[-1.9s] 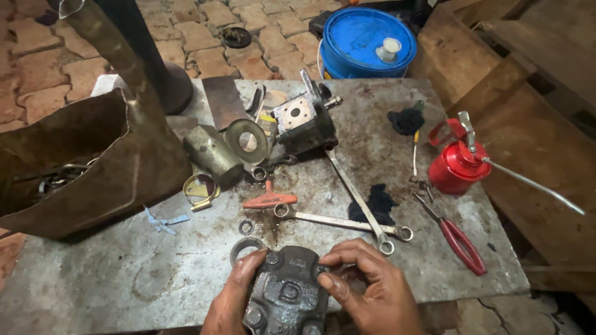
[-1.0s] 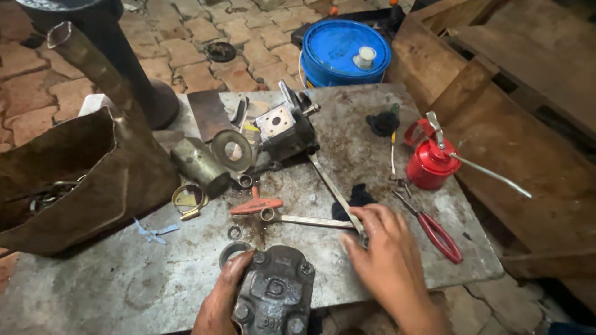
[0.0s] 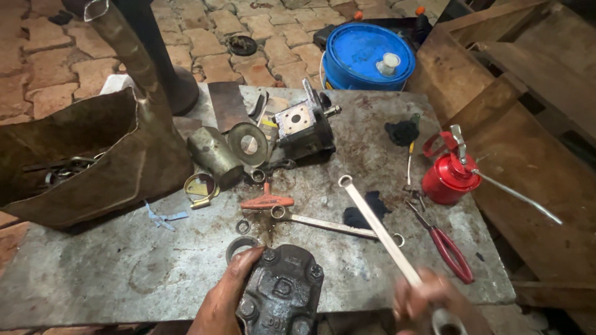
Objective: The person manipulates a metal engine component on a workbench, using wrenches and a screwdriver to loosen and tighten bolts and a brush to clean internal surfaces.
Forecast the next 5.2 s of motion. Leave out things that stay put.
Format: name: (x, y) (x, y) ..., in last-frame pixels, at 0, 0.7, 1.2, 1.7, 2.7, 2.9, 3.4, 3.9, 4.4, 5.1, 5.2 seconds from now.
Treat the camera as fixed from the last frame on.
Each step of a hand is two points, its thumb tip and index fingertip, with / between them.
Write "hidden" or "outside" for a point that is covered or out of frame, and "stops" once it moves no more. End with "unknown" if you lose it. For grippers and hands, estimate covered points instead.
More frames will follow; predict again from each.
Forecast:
silver double ring wrench: (393, 249) hidden hidden hidden (280, 305) (350, 313) (354, 208) (376, 205) (373, 213) stops
left hand: (249, 294)/(254, 249) (275, 323)/(256, 249) outside/(261, 256) (278, 334)/(258, 252) (253, 295)/(254, 247) (251, 295)/(259, 247) (264, 305)/(260, 252) (266, 304)/(259, 254) (259, 298)/(257, 255) (262, 300)/(261, 260) (261, 298)/(263, 260)

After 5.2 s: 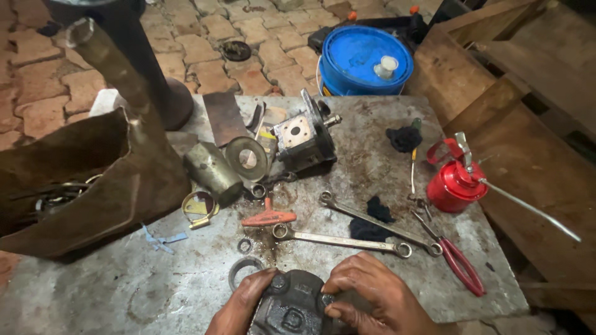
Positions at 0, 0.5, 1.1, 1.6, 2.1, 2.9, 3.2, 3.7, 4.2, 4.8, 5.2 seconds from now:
dark metal pump housing: (292, 308) (295, 302) (296, 302) (288, 316) (282, 320) stops
left hand: (267, 313)/(268, 273) (278, 331)/(282, 258) (275, 331)/(273, 260) outside/(277, 260) outside/(271, 262) outside/(270, 266) outside/(270, 269) outside/(271, 268) outside/(269, 263) stops
right hand: (329, 313)/(333, 292) (334, 306)/(337, 288) (334, 297)/(333, 278) (328, 310)/(331, 295) (327, 318)/(327, 300) (327, 322)/(325, 301) (328, 324)/(324, 304) (321, 318)/(335, 305) (322, 318)/(330, 303) (318, 314)/(328, 297) (321, 318)/(332, 302)

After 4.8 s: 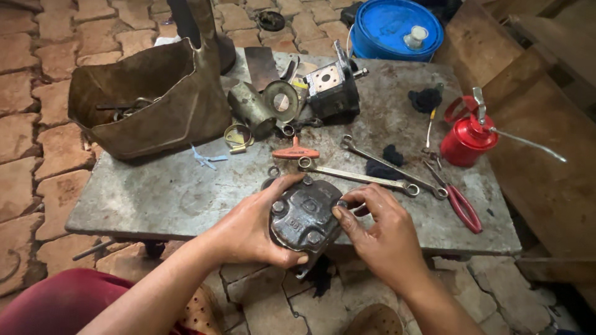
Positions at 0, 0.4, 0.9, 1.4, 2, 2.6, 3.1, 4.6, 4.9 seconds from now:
dark metal pump housing: (306, 216) (307, 215) (304, 218) (305, 217) (303, 218) (306, 221) (328, 206) (309, 145) (310, 145)
larger silver double ring wrench: (358, 177) (358, 177) (358, 177) (358, 177) (358, 177) (358, 177) (358, 177) (369, 135) (381, 126)
left hand: (299, 260)/(300, 176) (300, 260)/(299, 175) (297, 262)/(297, 176) (296, 263)/(296, 176) (294, 264)/(294, 178) (292, 263)/(300, 180) (308, 227)/(335, 165) (304, 175)/(304, 107) (305, 174)/(304, 109)
right hand: (336, 211)/(345, 202) (339, 212)/(348, 203) (338, 215)/(343, 204) (358, 191)/(361, 182) (371, 185)/(377, 173) (315, 269)/(323, 185) (320, 251)/(346, 182) (359, 160)/(366, 151) (378, 157)/(382, 147)

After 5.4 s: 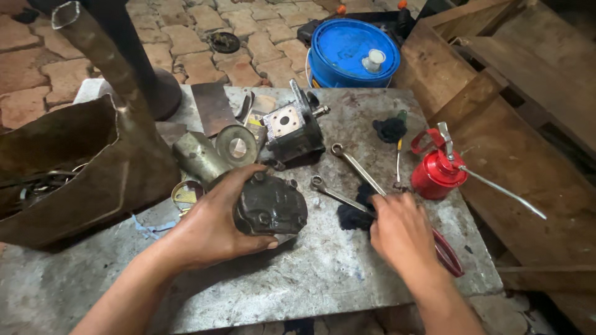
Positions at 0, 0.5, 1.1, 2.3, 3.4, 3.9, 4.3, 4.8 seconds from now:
silver double ring wrench: (365, 209) (383, 210) (426, 192) (357, 224) (277, 264) (264, 267) (320, 191) (299, 162)
left hand: (268, 244)/(260, 165) (268, 245)/(257, 163) (266, 243)/(256, 164) (267, 242)/(254, 163) (264, 245)/(255, 168) (261, 246)/(260, 167) (267, 241)/(254, 159) (265, 245)/(247, 154)
right hand: (376, 222)/(378, 199) (378, 215)/(384, 198) (414, 201)/(408, 205) (360, 230)/(360, 235) (276, 288)/(259, 251) (254, 296)/(253, 248) (367, 187)/(351, 189) (329, 150)/(315, 152)

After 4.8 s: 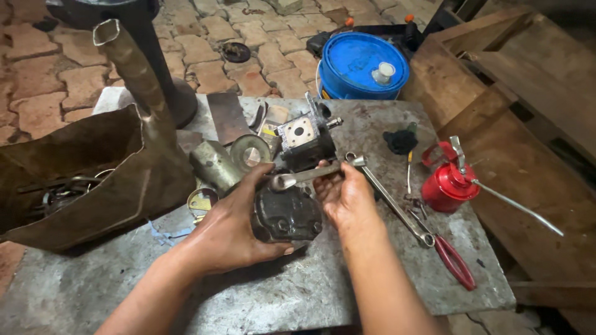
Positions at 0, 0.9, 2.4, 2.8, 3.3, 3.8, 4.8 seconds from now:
silver double ring wrench: (319, 172) (290, 149) (396, 272) (329, 276) (306, 281) (292, 283) (365, 276)
right hand: (341, 160)/(327, 162) (276, 106)/(286, 146) (370, 244)/(369, 246) (330, 286)/(326, 264) (300, 301)/(297, 275) (277, 318)/(288, 302) (353, 281)/(346, 256)

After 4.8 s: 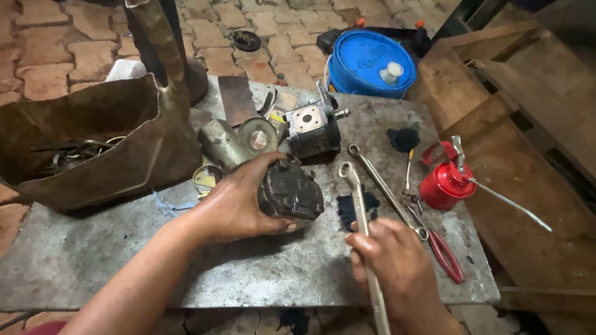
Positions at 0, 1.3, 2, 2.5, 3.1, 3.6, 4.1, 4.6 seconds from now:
silver double ring wrench: (368, 256) (290, 239) (352, 228) (346, 224) stops
right hand: (355, 261)/(351, 236) (304, 228)/(306, 214) (360, 234)/(351, 216) (311, 211)/(317, 208) (318, 215)/(324, 210) (317, 214)/(323, 210) (317, 212)/(324, 210) (321, 215)/(328, 214)

